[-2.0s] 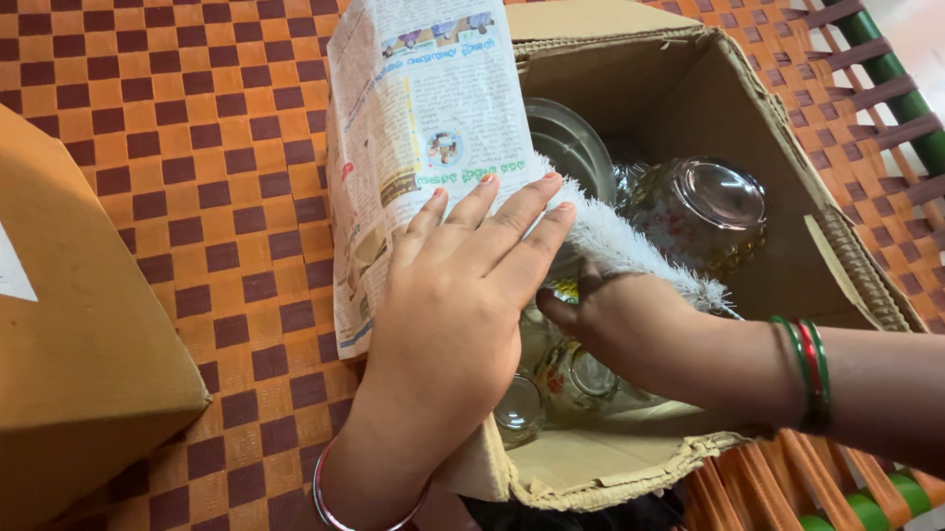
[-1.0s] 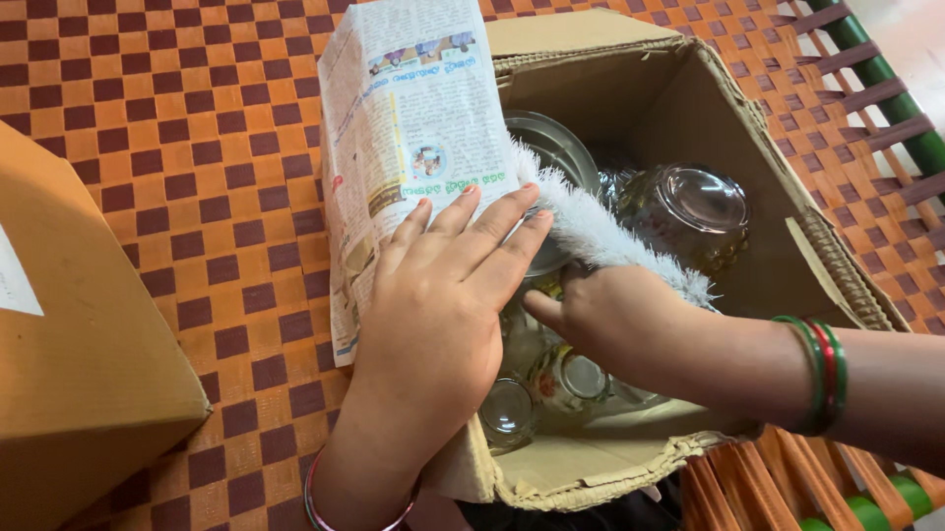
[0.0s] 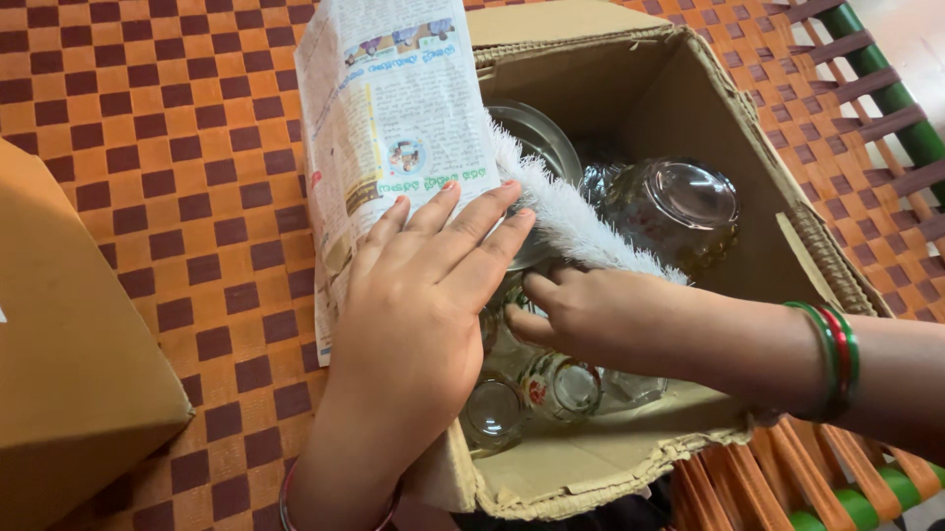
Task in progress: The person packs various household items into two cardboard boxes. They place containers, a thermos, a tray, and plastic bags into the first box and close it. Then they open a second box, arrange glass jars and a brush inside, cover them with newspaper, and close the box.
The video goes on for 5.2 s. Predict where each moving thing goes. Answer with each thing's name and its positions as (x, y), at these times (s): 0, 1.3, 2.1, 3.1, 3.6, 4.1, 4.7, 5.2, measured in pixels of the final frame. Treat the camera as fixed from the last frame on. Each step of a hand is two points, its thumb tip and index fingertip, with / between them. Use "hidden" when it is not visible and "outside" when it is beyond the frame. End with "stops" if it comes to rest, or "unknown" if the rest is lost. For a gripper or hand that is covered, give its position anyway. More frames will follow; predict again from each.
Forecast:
newspaper sheet: (388, 140) (393, 142) (400, 134) (396, 119) (372, 122) (330, 84) (277, 120) (286, 107)
white bottle brush: (576, 224) (576, 224) (576, 224) (614, 176) (533, 252) (510, 244) (547, 255) (508, 316)
left hand: (462, 297)/(519, 213) (493, 283)/(521, 213) (486, 287)/(525, 216) (452, 288)/(525, 203) (426, 293)/(484, 200) (391, 276)/(412, 171) (357, 273)/(336, 198) (365, 283)/(359, 186)
right hand: (572, 336)/(522, 311) (566, 323)/(535, 301) (515, 381)/(508, 371) (774, 233)/(750, 199) (608, 329)/(589, 300) (472, 249)/(471, 145) (484, 222)/(483, 130) (444, 286)/(398, 192)

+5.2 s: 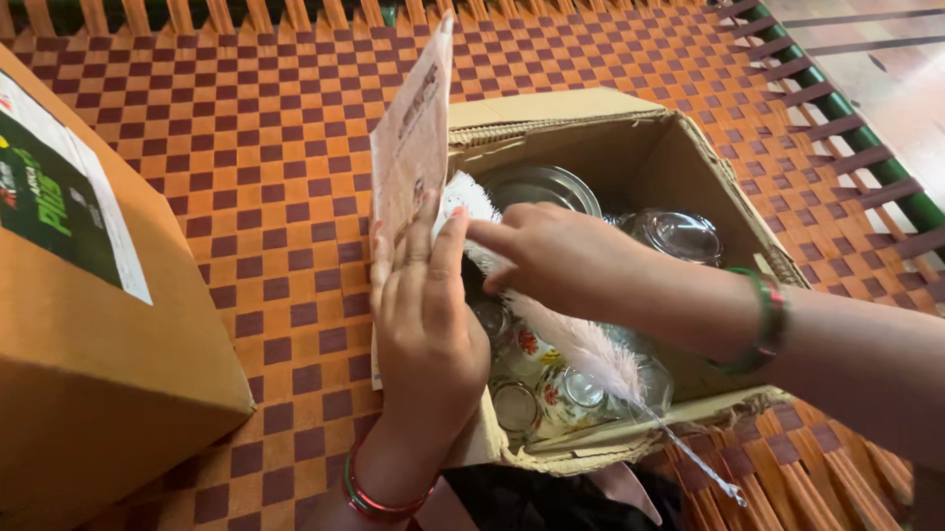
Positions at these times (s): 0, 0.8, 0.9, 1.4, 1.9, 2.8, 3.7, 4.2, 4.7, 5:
newspaper sheet: (411, 162) (440, 188) (439, 192) (428, 183) (425, 178) (431, 174) (626, 281) (630, 284) (617, 277) (604, 266)
white bottle brush: (546, 313) (559, 271) (559, 271) (559, 271) (559, 271) (559, 271) hidden hidden hidden hidden
small floral drinking glass: (532, 342) (532, 342) (532, 342) (537, 319) (532, 314) (529, 317) hidden hidden hidden hidden
left hand: (446, 281)/(451, 211) (460, 290)/(480, 216) (463, 289)/(481, 214) (462, 284)/(473, 211) (462, 282)/(469, 208) (457, 280)/(470, 210) (683, 451)/(714, 377) (478, 250)/(443, 183) (543, 209)/(460, 159) (568, 254)/(490, 181)
right hand: (494, 300)/(463, 225) (601, 305)/(576, 283) (582, 359)/(543, 338) (569, 354)/(536, 343) (561, 346)/(533, 334) (556, 413)/(542, 394) (774, 269)/(769, 196) (756, 207)/(792, 133) (705, 218)/(741, 134) (651, 231)/(679, 163)

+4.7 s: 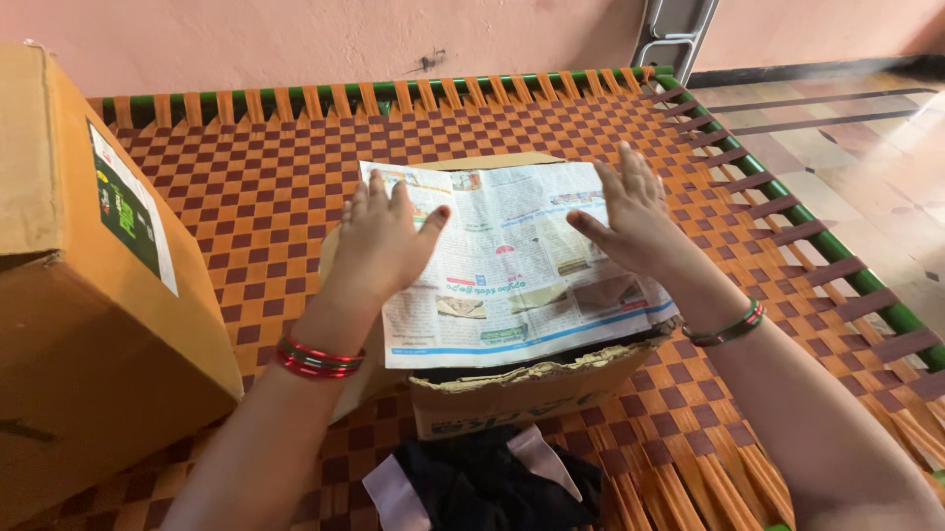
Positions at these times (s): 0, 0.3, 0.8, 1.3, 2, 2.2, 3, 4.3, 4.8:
newspaper sheet: (514, 265) (513, 264) (507, 265) (513, 265) (513, 281) (513, 285) (513, 264) (507, 270) (506, 273)
left hand: (445, 211)/(395, 184) (476, 249)/(422, 202) (487, 273)/(440, 211) (482, 271)/(430, 207) (497, 287)/(465, 195) (508, 272)/(473, 184) (475, 346)/(474, 233) (497, 324)/(457, 240) (489, 314)/(454, 229)
right hand: (571, 219)/(599, 163) (545, 235)/(571, 189) (531, 244)/(559, 198) (525, 222)/(551, 198) (510, 221)/(521, 194) (518, 223)/(523, 181) (562, 304)/(576, 216) (544, 250)/(563, 213) (525, 250)/(542, 204)

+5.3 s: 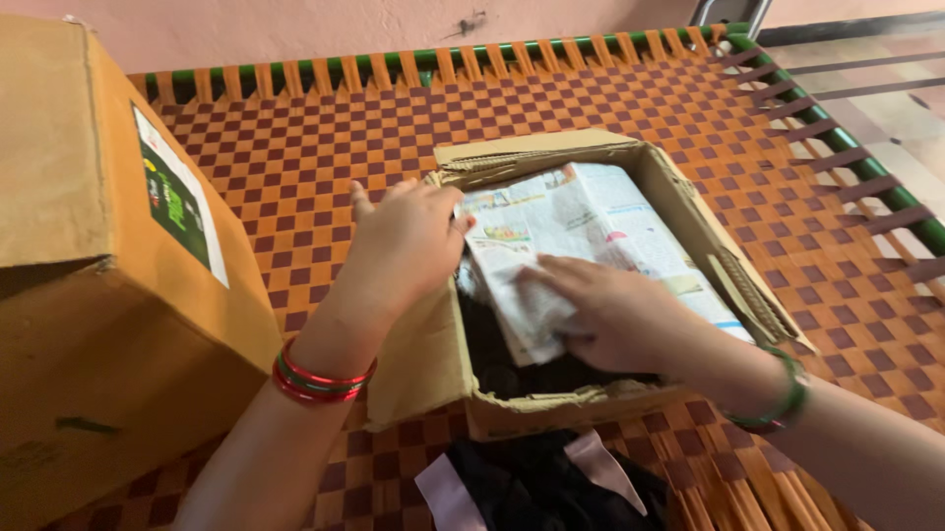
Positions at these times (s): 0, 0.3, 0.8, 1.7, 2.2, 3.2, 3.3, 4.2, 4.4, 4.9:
newspaper sheet: (583, 258) (643, 207) (653, 203) (655, 201) (655, 199) (653, 195) (652, 196) (649, 190) stops
white bottle brush: hidden (553, 309) (567, 258) (561, 266) (579, 278) (565, 274) (558, 264) stops
left hand: (470, 220)/(456, 199) (491, 326)/(503, 262) (483, 186)/(507, 187) (511, 216)/(526, 202) (562, 239)/(545, 184) (530, 257)/(515, 235) (514, 287)/(492, 268) (506, 350)/(510, 341) (520, 345)/(527, 343) (537, 336)/(535, 340)
right hand: (568, 344)/(518, 258) (694, 238)/(695, 209) (705, 249)/(700, 224) (701, 253)/(701, 224) (700, 255)/(703, 225) (703, 254)/(703, 224) (703, 256)/(704, 224) (701, 246)/(696, 219) stops

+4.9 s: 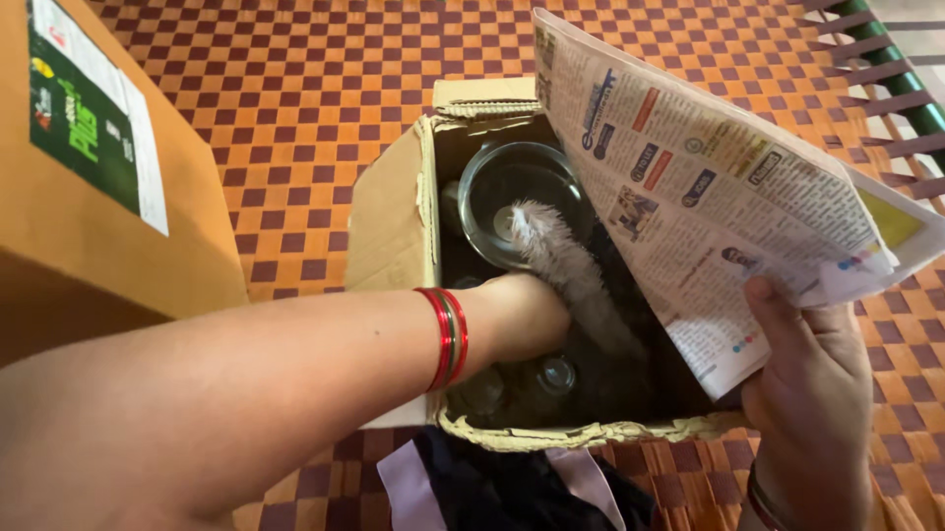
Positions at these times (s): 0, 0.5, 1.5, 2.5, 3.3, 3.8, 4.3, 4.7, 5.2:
newspaper sheet: (701, 192) (691, 198) (623, 233) (563, 296) (571, 287) (573, 297) (572, 287) (678, 291) (678, 291)
small cardboard box with torn edges: (576, 273) (576, 273) (576, 273) (560, 304) (562, 304) (568, 322) (564, 328) (602, 314) (587, 291)
left hand: (530, 339)/(527, 341) (515, 332)/(518, 333) (476, 313)/(431, 276) (285, 262)/(312, 233) (275, 316)/(369, 271) (289, 304)/(385, 255) (311, 294)/(404, 241) (535, 338)/(511, 240) (560, 366)/(528, 264)
right hand: (759, 285)/(761, 242) (751, 286)/(752, 238) (726, 416)/(686, 360) (458, 322)/(451, 235) (568, 290)/(587, 179) (479, 359)/(467, 235) (460, 356)/(444, 258) (772, 317)/(823, 235) (944, 358)/(860, 340)

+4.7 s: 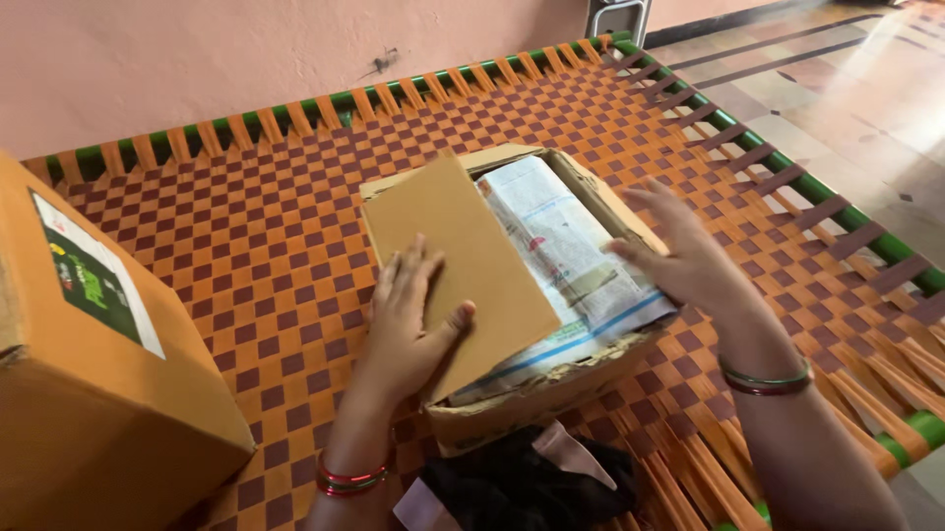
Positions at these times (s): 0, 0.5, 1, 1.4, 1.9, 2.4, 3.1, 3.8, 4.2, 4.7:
small cardboard box with torn edges: (517, 288) (516, 288) (521, 292) (508, 292) (511, 295) (509, 285) (504, 296) (466, 291) (369, 270) (375, 262)
black cloth with pale lilac trim: (520, 481) (520, 481) (520, 481) (520, 481) (520, 481) (520, 481) (520, 481) (520, 481) (520, 481) (546, 461)
left hand: (469, 306)/(435, 253) (499, 331)/(456, 272) (500, 323)/(458, 268) (540, 316)/(519, 244) (549, 330)/(526, 254) (553, 330)/(528, 255) (527, 287)/(511, 233) (518, 279)/(466, 218) (424, 246)/(369, 202) (427, 249)/(371, 205)
right hand: (608, 243)/(625, 189) (744, 247)/(701, 257) (658, 267)/(592, 241) (576, 342)/(550, 275) (532, 148)/(545, 150) (559, 104)/(545, 100) (543, 255)/(530, 214) (535, 367)/(517, 297) (437, 328)/(414, 271) (508, 431)/(486, 432)

